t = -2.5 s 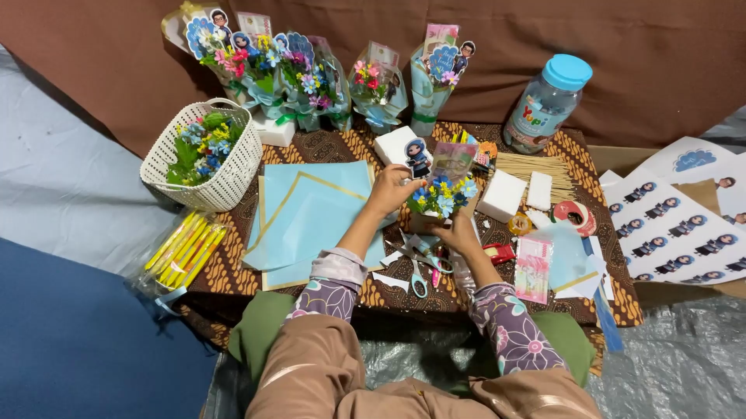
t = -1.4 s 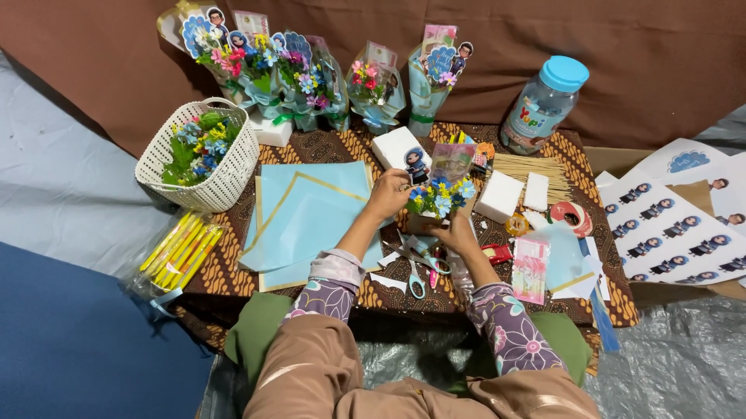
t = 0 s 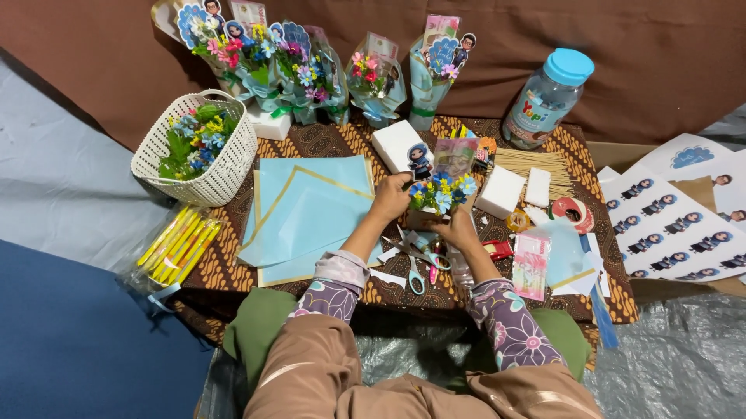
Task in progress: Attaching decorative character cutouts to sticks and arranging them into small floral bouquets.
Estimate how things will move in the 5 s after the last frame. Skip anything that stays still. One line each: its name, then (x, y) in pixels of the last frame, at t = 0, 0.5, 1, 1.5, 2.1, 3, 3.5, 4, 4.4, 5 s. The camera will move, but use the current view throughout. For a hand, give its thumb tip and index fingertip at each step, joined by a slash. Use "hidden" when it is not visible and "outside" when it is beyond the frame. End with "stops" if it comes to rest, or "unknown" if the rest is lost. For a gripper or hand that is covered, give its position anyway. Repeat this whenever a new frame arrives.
small blue and yellow flower arrangement in a cardboard base: (441, 193) (442, 193) (436, 196) (421, 190) (435, 189) (432, 189) (428, 183) stops
blue hijab character cutout on a stick: (420, 161) (420, 161) (411, 160) (393, 156) (413, 158) (410, 160) stops
red tape dispenser: (497, 249) (497, 249) (497, 249) (497, 249) (497, 262) (503, 258) (505, 253) (492, 242) (485, 232) (486, 233)
left hand: (416, 185)/(409, 193) (411, 193)/(416, 184) (433, 240)/(417, 214) (418, 231)/(400, 212) (431, 218)/(421, 205) (409, 218)/(397, 201) (357, 251)/(356, 252) (384, 269)/(363, 249) (384, 269)/(366, 250) (373, 261)/(361, 246)
right hand: (430, 230)/(444, 220) (427, 226)/(444, 222) (435, 237)/(445, 217) (448, 253)/(466, 221) (508, 251)/(508, 240) (524, 245)/(530, 235) (491, 258)/(518, 245) (483, 248)/(502, 235) (483, 242)/(495, 225) (497, 182)/(508, 170)

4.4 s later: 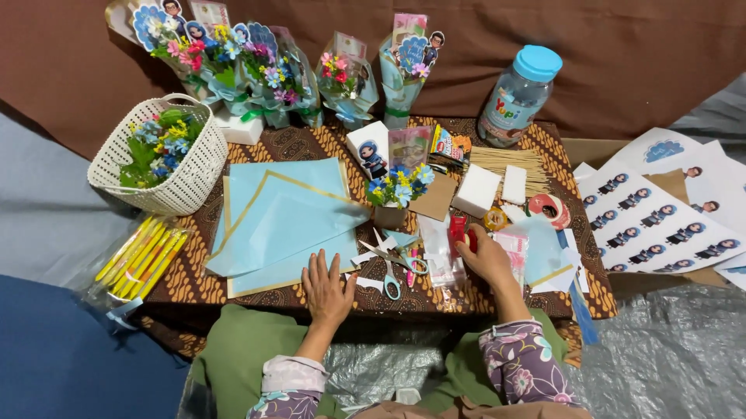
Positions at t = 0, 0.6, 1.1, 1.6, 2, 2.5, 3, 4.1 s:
clear plastic candy jar with blue label: (513, 106) (513, 106) (513, 106) (513, 106) (513, 106) (513, 106) (511, 99) (412, 312)
blue jar lid: (539, 62) (539, 62) (539, 62) (539, 62) (539, 62) (539, 62) (544, 63) (477, 309)
left hand: (356, 276)/(337, 257) (344, 269)/(332, 253) (320, 258)/(314, 247) (329, 256)/(318, 242) (323, 260)/(313, 247) (324, 259)/(318, 247) (329, 252)/(322, 239) (367, 305)/(386, 297)
right hand: (455, 245)/(468, 227) (468, 183)/(479, 170) (450, 167)/(460, 139) (451, 165)/(465, 145) (447, 114)/(464, 96) (509, 62)/(551, 43) (524, 74)/(555, 49) (464, 350)/(481, 273)

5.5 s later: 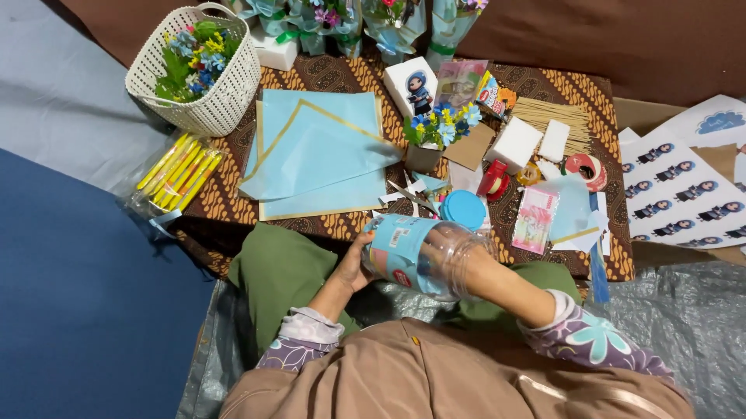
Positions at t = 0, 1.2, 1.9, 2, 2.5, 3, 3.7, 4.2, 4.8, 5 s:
clear plastic candy jar with blue label: (417, 256) (374, 236) (408, 231) (411, 234) (443, 234) (485, 264) (518, 249) (619, 96) (555, 50) (554, 49)
blue jar lid: (464, 211) (464, 211) (469, 218) (472, 222) (523, 221) (571, 276) (608, 256) (694, 104) (590, 18) (595, 7)
left hand: (375, 225)/(390, 236) (328, 224)/(356, 228) (360, 224)/(382, 236) (368, 224)/(388, 240) (401, 240)/(413, 228) (441, 243)/(454, 246) (469, 230)/(478, 223) (458, 237)/(459, 224) (284, 223)/(273, 224) (295, 226)/(280, 222)
right hand: (429, 271)/(421, 251) (465, 219)/(488, 183) (463, 265)/(466, 182) (460, 262)/(467, 185) (501, 243)/(532, 177) (550, 306)/(570, 222) (587, 271)/(628, 211) (637, 121)/outside (562, 42)/outside (567, 24)/outside

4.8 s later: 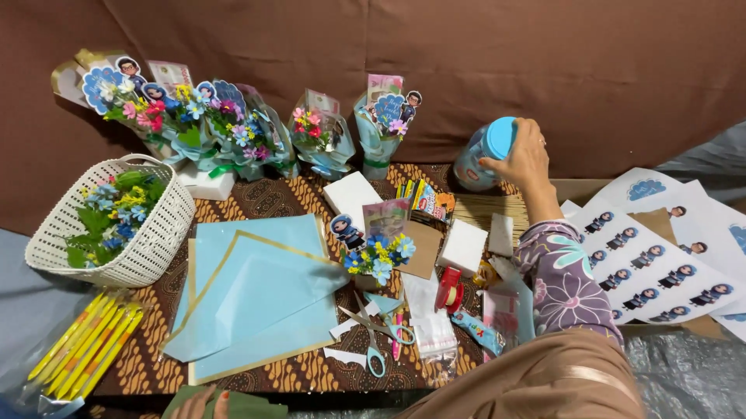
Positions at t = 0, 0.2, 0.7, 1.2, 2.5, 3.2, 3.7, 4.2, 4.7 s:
blue jar lid: (502, 137) (504, 127) stops
light blue candy packet: (478, 332) (478, 332) (478, 332) (472, 328) (433, 400) (413, 384) (420, 367) (426, 361) (421, 376)
left hand: (225, 386)/(213, 386) (239, 385)/(223, 379) (245, 397)/(233, 384) (390, 417)/(392, 406) (410, 374)/(410, 367) (397, 352)/(403, 354) (405, 344)/(409, 347) (439, 363)/(430, 343) (432, 394)/(419, 362)
right hand: (481, 164)/(517, 122) (483, 148)/(509, 117) (497, 237)/(500, 231) (479, 342)/(487, 327) (454, 406)/(446, 411) outside/(433, 406) (438, 387)/(436, 390) (451, 390)/(446, 377) (441, 379)/(438, 363)

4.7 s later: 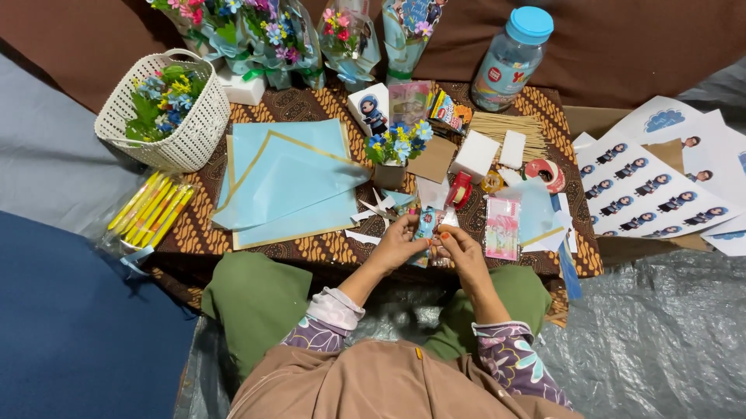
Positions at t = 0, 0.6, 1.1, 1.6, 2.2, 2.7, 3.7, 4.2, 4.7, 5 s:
light blue candy packet: (425, 232) (421, 240) (415, 243) (425, 234) (410, 250) (410, 244) (422, 237) (419, 243) (425, 242) (432, 242)
left hand: (433, 244)/(425, 223) (416, 242)/(420, 222) (416, 248)/(421, 231) (420, 249)/(416, 222) (416, 256)/(411, 249) (419, 256)/(413, 252) (402, 213)/(404, 222) (407, 216)/(406, 218) (413, 212)/(414, 216) (421, 212)/(423, 216)
right hand: (443, 233)/(441, 226) (438, 223)/(432, 230) (448, 214)/(431, 235) (422, 236)/(425, 233) (420, 259)/(424, 252) (417, 257)/(417, 259) (435, 255)/(432, 265) (438, 257)/(435, 269) (443, 258)/(438, 273) (466, 253)/(432, 263)

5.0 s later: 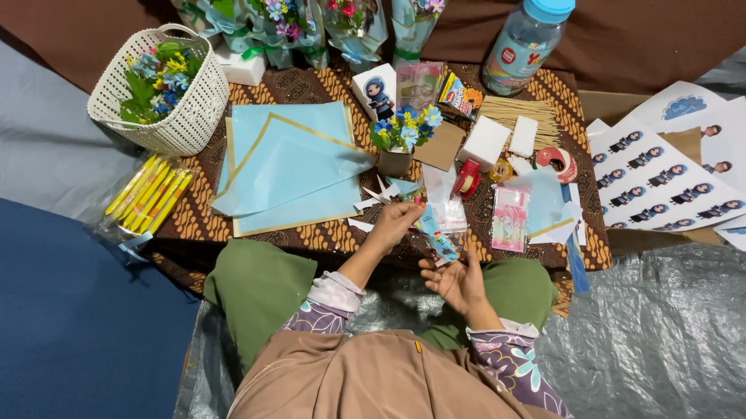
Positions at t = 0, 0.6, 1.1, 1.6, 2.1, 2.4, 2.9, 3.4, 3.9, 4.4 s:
light blue candy packet: (435, 234) (444, 242) (426, 256) (450, 203) (444, 204) stops
left hand: (423, 204)/(425, 208) (438, 212)/(442, 216) (412, 232)/(413, 231) (402, 191)/(406, 186) (362, 222)/(365, 216) (356, 229)/(358, 221) (357, 237)/(360, 227) (353, 234)/(354, 225) (352, 233)/(353, 224) (356, 230)/(351, 216)
right hand: (469, 245)/(434, 256) (456, 250)/(439, 255) (441, 266)/(440, 261) (468, 215)/(468, 211) (456, 220)/(462, 215) (471, 211)/(474, 210) (561, 146)/(555, 146) (543, 131)/(539, 131) (562, 127)/(555, 121) (589, 113)/(583, 110)

